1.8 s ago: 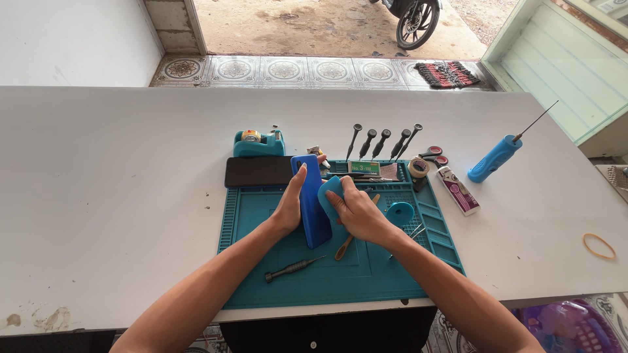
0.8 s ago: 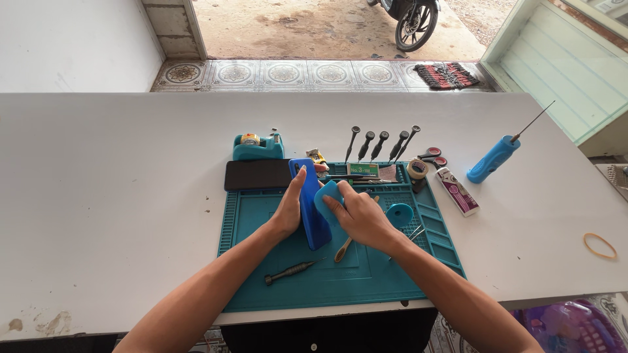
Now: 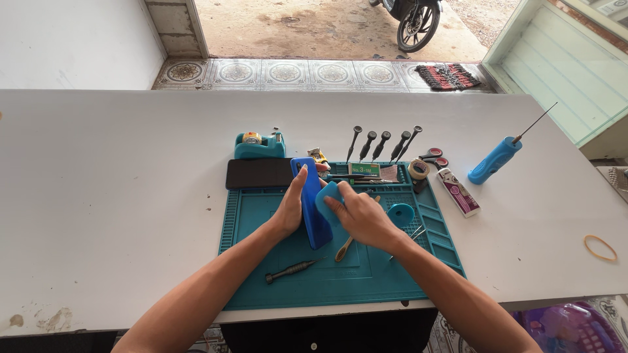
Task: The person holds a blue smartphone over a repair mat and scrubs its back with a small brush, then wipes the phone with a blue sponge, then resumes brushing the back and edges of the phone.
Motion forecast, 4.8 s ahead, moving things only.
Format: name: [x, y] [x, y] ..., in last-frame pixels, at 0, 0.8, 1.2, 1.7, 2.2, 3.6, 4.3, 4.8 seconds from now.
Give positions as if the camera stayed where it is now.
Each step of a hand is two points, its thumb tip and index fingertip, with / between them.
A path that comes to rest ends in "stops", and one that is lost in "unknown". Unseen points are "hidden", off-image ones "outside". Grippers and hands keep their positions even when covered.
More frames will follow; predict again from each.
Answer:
right hand: [328, 199]/[338, 201] [321, 214]/[333, 213] [325, 207]/[336, 211] [327, 203]/[337, 208] [326, 200]/[334, 205] [320, 205]/[325, 208] [323, 202]/[328, 208] [325, 200]/[329, 204]

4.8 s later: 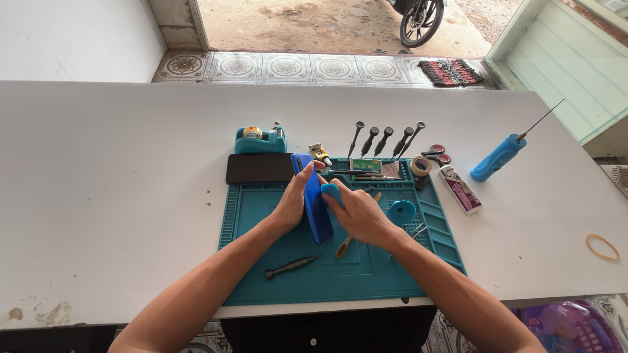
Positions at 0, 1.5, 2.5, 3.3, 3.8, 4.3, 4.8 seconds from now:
light blue sponge: [332, 194] [369, 197] [369, 204] [364, 187] [355, 198] [364, 195] [365, 186]
small wooden brush: [356, 228] [356, 228] [349, 211] [339, 183] [328, 196] [338, 191] [338, 183]
left hand: [307, 167]/[323, 167] [303, 157]/[330, 165] [280, 146]/[330, 164] [303, 164]/[335, 164] [300, 162]/[336, 164] [306, 164]/[337, 169] [309, 165]/[337, 168]
right hand: [326, 196]/[329, 200] [361, 203]/[358, 184] [359, 213]/[354, 207] [349, 189]/[348, 186] [350, 205]/[337, 195] [345, 198]/[338, 192] [342, 188]/[348, 185]

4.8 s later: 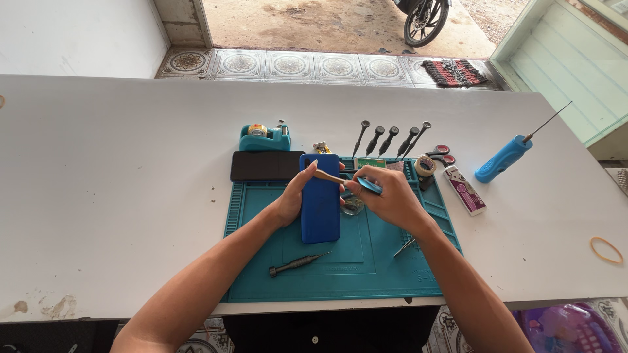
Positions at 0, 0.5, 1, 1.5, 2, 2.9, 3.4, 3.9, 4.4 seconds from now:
light blue sponge: [369, 185] [365, 197] [369, 190] [370, 187] [369, 199] [374, 191] [372, 193] [370, 201] [370, 198]
small wooden brush: [342, 181] [341, 198] [343, 191] [343, 191] [342, 212] [345, 193] [345, 193] [346, 184] [348, 180]
right hand: [346, 187]/[352, 184] [346, 207]/[347, 203] [347, 195]/[357, 202] [348, 199]/[360, 193] [348, 215]/[370, 207] [353, 202]/[374, 196] [350, 203]/[372, 193] [351, 193]/[370, 201] [353, 186]/[368, 197]

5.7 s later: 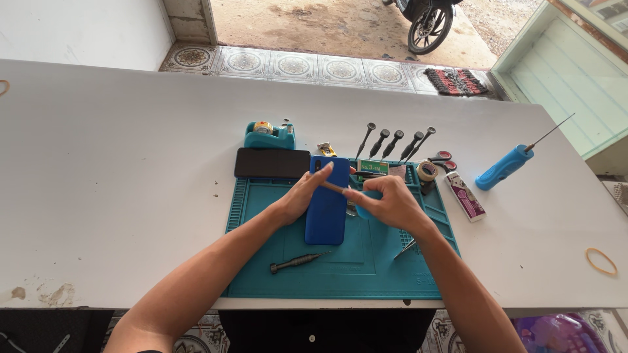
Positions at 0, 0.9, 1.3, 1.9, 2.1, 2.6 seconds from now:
left hand: [330, 169]/[349, 172] [318, 162]/[351, 172] stops
right hand: [347, 196]/[371, 210] [348, 198]/[358, 211] [348, 203]/[357, 213] [357, 188]/[373, 206] [357, 188]/[373, 205] [357, 197]/[373, 209]

